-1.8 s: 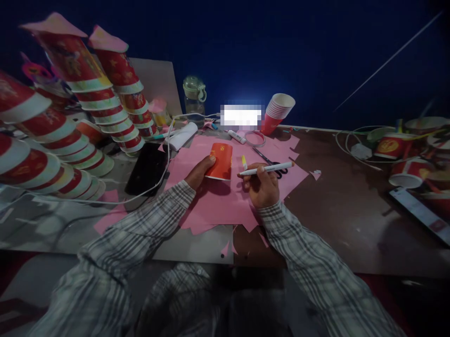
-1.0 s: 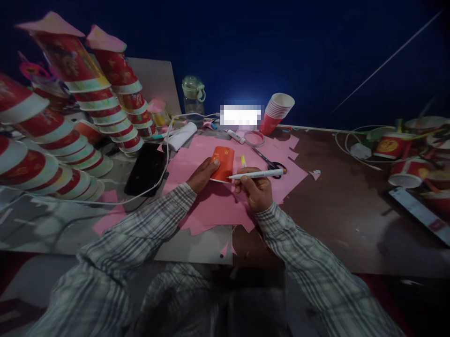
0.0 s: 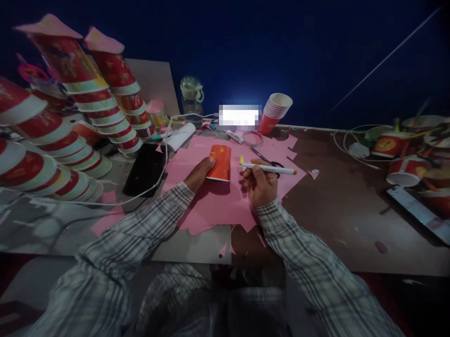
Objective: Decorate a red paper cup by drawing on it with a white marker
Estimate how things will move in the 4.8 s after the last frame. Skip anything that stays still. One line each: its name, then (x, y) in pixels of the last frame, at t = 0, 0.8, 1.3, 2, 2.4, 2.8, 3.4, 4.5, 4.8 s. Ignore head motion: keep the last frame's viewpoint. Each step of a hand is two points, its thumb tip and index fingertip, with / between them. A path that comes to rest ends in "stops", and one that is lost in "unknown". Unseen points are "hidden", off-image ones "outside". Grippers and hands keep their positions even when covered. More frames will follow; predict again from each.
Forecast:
white marker with orange end: (269, 168) (256, 178) (256, 186) (258, 190) (258, 189) (273, 165) (249, 166) (249, 168) (247, 170)
left hand: (216, 156)/(221, 162) (222, 168)/(224, 161) (225, 171)/(225, 162) (223, 175)/(225, 163) (224, 177)/(225, 163) (219, 167)/(215, 155) (220, 168)/(217, 158) unknown
right hand: (255, 163)/(251, 163) (242, 175)/(243, 160) (241, 183)/(235, 168) (242, 186)/(232, 172) (242, 184)/(235, 170) (263, 157)/(261, 150) (253, 170)/(245, 161) (245, 175)/(248, 167) (245, 176)/(250, 174)

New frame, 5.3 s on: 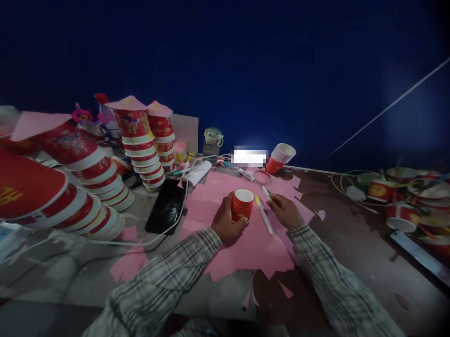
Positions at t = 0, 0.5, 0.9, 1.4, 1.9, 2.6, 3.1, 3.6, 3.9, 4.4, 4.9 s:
red paper cup: (243, 205) (242, 203) (242, 203) (241, 203) (243, 205) (246, 206) (247, 208) (252, 219) stops
white marker with orange end: (268, 195) (235, 173) (229, 168) (227, 164) (233, 168) stops
white marker with yellow end: (266, 220) (266, 220) (266, 220) (266, 220) (266, 220) (266, 220) (260, 221) (267, 204) (266, 210) (294, 206) (307, 211)
yellow marker cap: (257, 201) (257, 201) (257, 201) (257, 201) (257, 201) (257, 201) (253, 196) (249, 191) (242, 202) (225, 201) hidden
right hand: (267, 199)/(264, 196) (237, 177)/(238, 177) (232, 174)/(234, 174) (228, 168)/(231, 166) (269, 213)/(268, 208) (265, 216)/(261, 201) (255, 221)/(253, 209) (266, 207)/(259, 202) (259, 211)/(252, 205) (284, 204)/(278, 194) (281, 208)/(286, 201)

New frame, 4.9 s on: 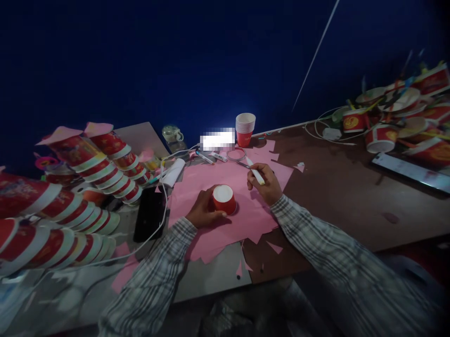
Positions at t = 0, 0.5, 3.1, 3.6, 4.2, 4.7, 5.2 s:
red paper cup: (224, 199) (214, 191) hidden hidden (218, 193) stops
white marker with yellow end: (255, 171) (257, 186) (246, 201) (244, 204) (245, 204) (248, 205) (248, 202)
left hand: (226, 215)/(221, 189) (209, 189)/(212, 186) unknown
right hand: (249, 178)/(252, 170) (257, 188)/(244, 186) (233, 207)/(225, 196) (231, 209)/(224, 200) (234, 209)/(225, 201) (236, 207)/(227, 202) (236, 205)/(227, 197)

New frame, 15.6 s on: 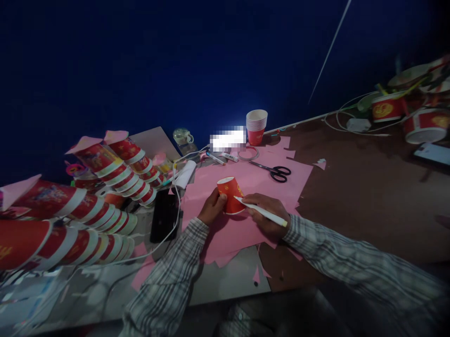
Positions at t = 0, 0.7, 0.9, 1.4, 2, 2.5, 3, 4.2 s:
white marker with yellow end: (262, 211) (263, 208) (263, 207) (262, 208) (264, 209) (264, 209) (270, 197) (260, 195)
right hand: (249, 210)/(240, 202) (251, 206)/(243, 199) (251, 206)/(243, 199) (250, 206)/(243, 199) (251, 207)/(243, 201) (251, 207)/(243, 201) (259, 196)/(252, 182) (246, 201)/(247, 180)

